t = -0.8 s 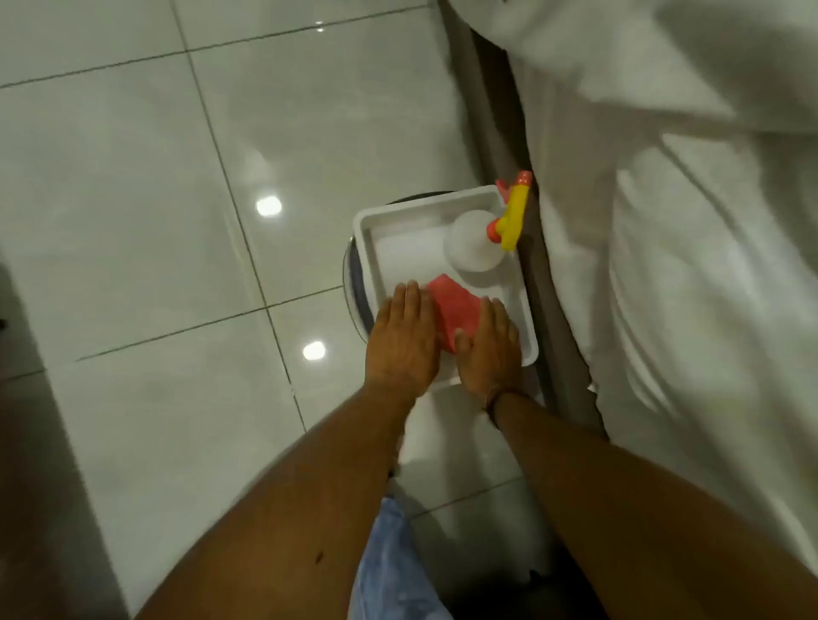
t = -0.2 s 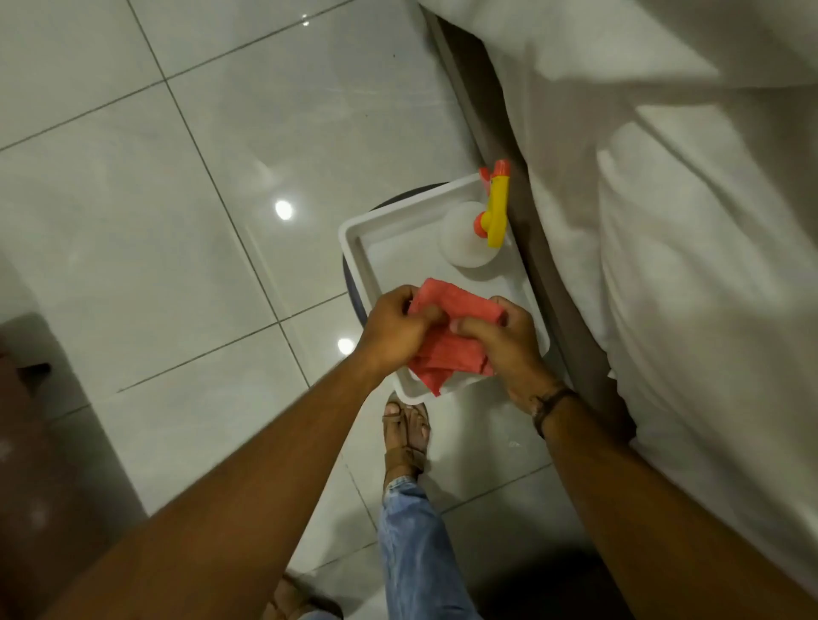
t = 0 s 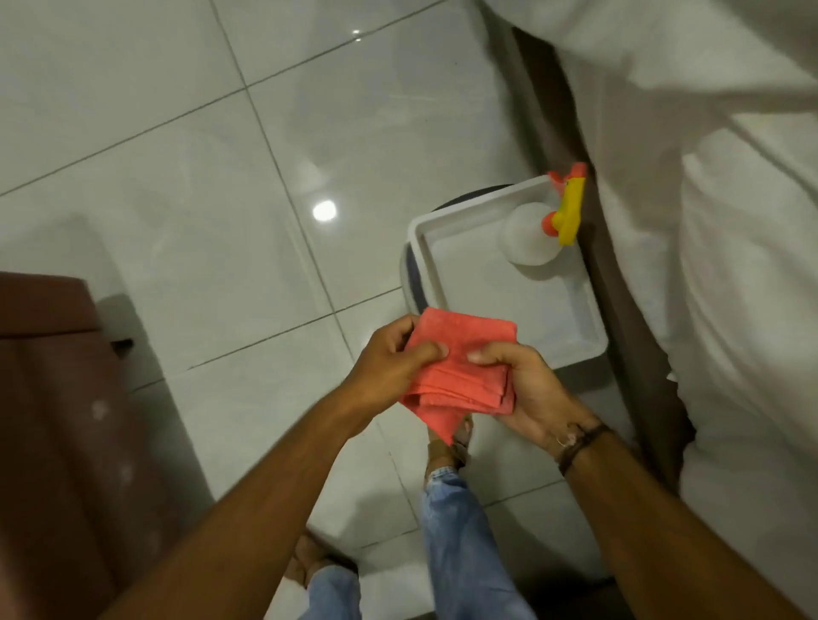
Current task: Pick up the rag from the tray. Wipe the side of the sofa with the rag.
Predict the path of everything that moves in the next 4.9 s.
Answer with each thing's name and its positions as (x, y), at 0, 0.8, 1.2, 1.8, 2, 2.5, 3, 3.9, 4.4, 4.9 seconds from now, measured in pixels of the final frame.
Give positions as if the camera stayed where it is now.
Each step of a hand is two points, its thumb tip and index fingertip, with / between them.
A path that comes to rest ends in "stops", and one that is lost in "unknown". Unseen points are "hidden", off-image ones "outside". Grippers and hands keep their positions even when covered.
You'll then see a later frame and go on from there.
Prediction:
folded red rag: (460, 364) (120, 442) (83, 387) (97, 390) (37, 351) (55, 372) (106, 422) (127, 474) (132, 513) (122, 534)
left hand: (447, 348)/(448, 333) (7, 479)/(1, 432) (22, 468)/(11, 427) (23, 469)/(17, 427) (29, 462)/(24, 426) (22, 468)/(13, 427) (28, 466)/(19, 424) (46, 514)/(34, 472) (50, 532)/(41, 492) (71, 578)/(61, 536)
right hand: (464, 361)/(443, 343) (112, 431)/(118, 405) (66, 391)/(85, 362) (79, 393)/(96, 368) (21, 358)/(34, 329) (44, 379)/(58, 352) (90, 424)/(100, 397) (110, 482)/(117, 455) (119, 515)/(128, 485) (93, 534)/(102, 499)

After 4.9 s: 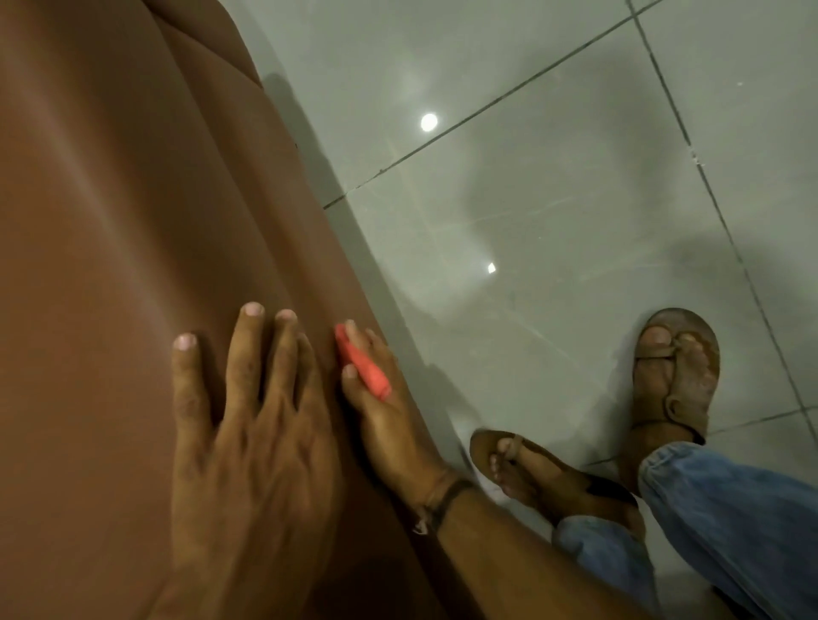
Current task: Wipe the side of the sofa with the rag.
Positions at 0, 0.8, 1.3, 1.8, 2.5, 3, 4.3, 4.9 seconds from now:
folded red rag: (363, 363) (427, 466) (405, 475) (459, 582) (433, 450) (395, 444) (278, 195) (308, 197)
left hand: (314, 413)/(282, 340) (352, 558)/(325, 474) (361, 573)/(333, 492) (385, 609)/(353, 522) (362, 560)/(334, 484) (299, 425)/(267, 346) (240, 264)/(199, 204) (231, 252)/(201, 214)
right hand: (325, 352)/(320, 308) (394, 451)/(390, 404) (391, 477)/(385, 423) (433, 564)/(427, 497) (416, 449)/(416, 409) (365, 429)/(365, 383) (246, 182)/(257, 152) (279, 181)/(286, 163)

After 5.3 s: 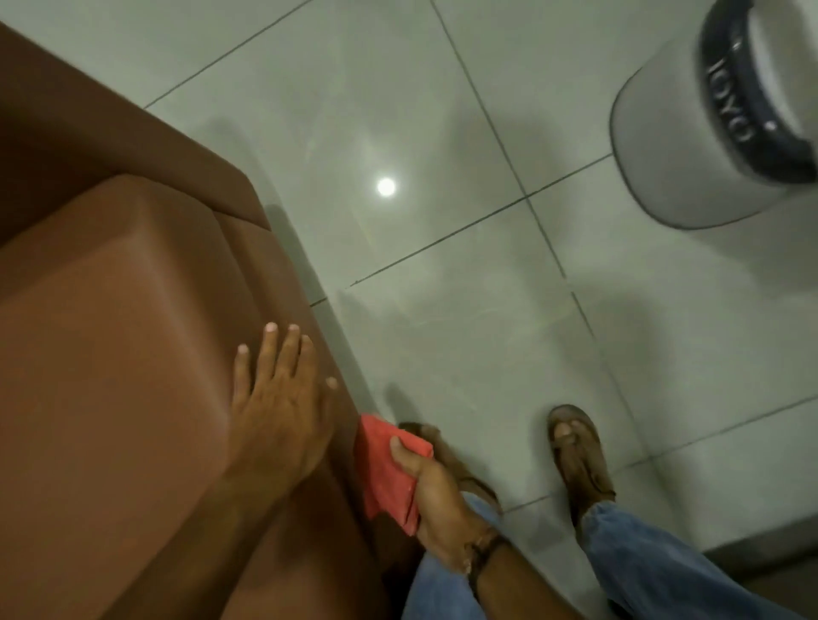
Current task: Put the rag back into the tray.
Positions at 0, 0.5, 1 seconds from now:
folded red rag: (389, 470) outside outside
left hand: (332, 379)/(302, 347) (804, 223)/(800, 204) outside
right hand: (381, 437)/(374, 429) outside outside

